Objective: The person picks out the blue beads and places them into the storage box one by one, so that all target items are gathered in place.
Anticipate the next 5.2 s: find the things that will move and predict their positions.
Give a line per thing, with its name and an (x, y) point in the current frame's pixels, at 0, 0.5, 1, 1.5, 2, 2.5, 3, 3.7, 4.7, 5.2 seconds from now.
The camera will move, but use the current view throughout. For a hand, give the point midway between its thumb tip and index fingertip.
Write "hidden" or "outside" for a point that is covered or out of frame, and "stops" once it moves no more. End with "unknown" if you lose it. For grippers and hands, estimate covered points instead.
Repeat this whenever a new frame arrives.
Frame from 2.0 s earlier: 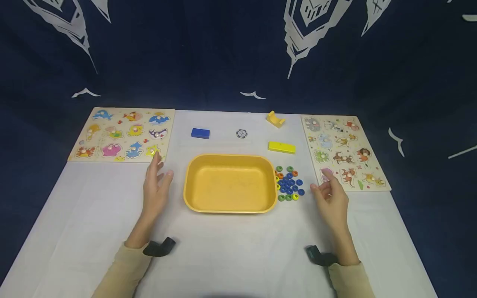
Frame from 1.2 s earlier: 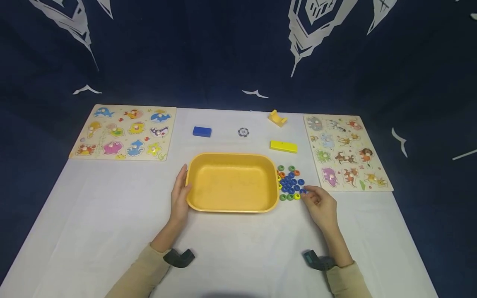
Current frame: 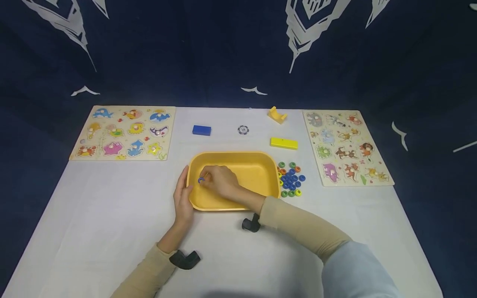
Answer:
blue ring bead: (302, 178) (302, 178) (302, 178) (302, 178) (278, 164) (210, 177) (205, 180) stops
blue ring bead: (297, 184) (297, 184) (297, 184) (297, 184) (297, 184) (297, 184) (297, 184) hidden (297, 184) (271, 169)
right hand: (206, 181) (225, 172) (317, 172) (308, 176) (283, 164) (215, 177) (211, 179) (292, 169) (304, 184) (277, 171)

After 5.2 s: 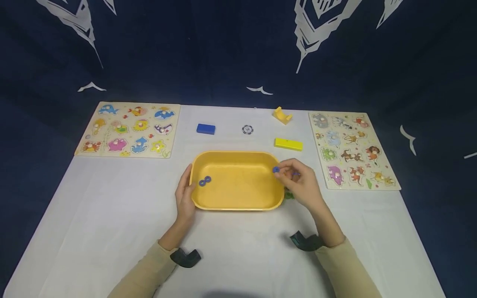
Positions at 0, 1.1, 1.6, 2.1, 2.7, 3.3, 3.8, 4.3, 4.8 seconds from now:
blue ring bead: (276, 170) (210, 185) stops
blue ring bead: (298, 180) (298, 180) (298, 180) (298, 180) (301, 171) (221, 172) (213, 179) stops
right hand: (281, 172) (221, 178) (299, 170) (307, 177) (306, 173) (227, 173) (220, 177) (260, 166) (308, 168)

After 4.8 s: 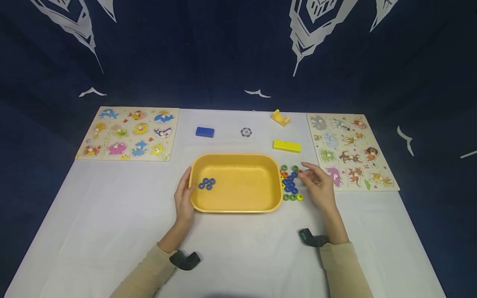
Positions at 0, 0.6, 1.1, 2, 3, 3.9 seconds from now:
blue ring bead: (294, 175) (294, 174) (272, 167) (213, 188) stops
blue ring bead: (294, 191) (294, 191) (294, 191) (294, 191) (294, 190) (248, 166)
right hand: (306, 169) (299, 173) (276, 169) (221, 183) (302, 188) (254, 166)

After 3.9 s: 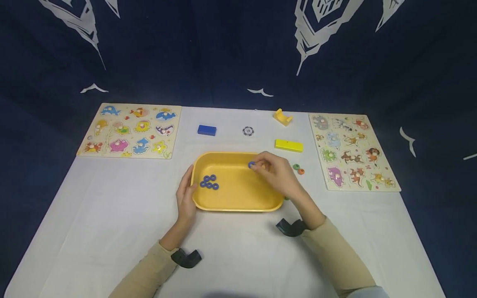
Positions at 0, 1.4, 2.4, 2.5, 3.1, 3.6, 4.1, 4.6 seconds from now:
blue ring bead: (251, 165) (217, 177) stops
blue ring bead: (293, 185) (293, 185) (297, 173) (289, 167) (226, 177) stops
right hand: (257, 166) (301, 176) (301, 173) (294, 170) (231, 179) (232, 175) (296, 171) (299, 174)

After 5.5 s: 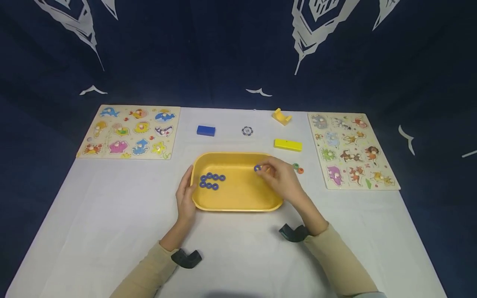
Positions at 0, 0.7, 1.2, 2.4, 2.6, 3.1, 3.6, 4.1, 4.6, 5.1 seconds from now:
blue ring bead: (257, 168) (220, 184) stops
blue ring bead: (287, 187) (287, 187) hidden (291, 173) (264, 168) (228, 177) stops
blue ring bead: (286, 180) (286, 180) (286, 180) (286, 180) (286, 180) (286, 180) (286, 180) (286, 180) (286, 180) (271, 167)
right hand: (263, 170) (225, 184) (270, 176) (294, 175) (270, 170) (233, 178) (257, 168) (294, 176) (292, 179) (276, 168)

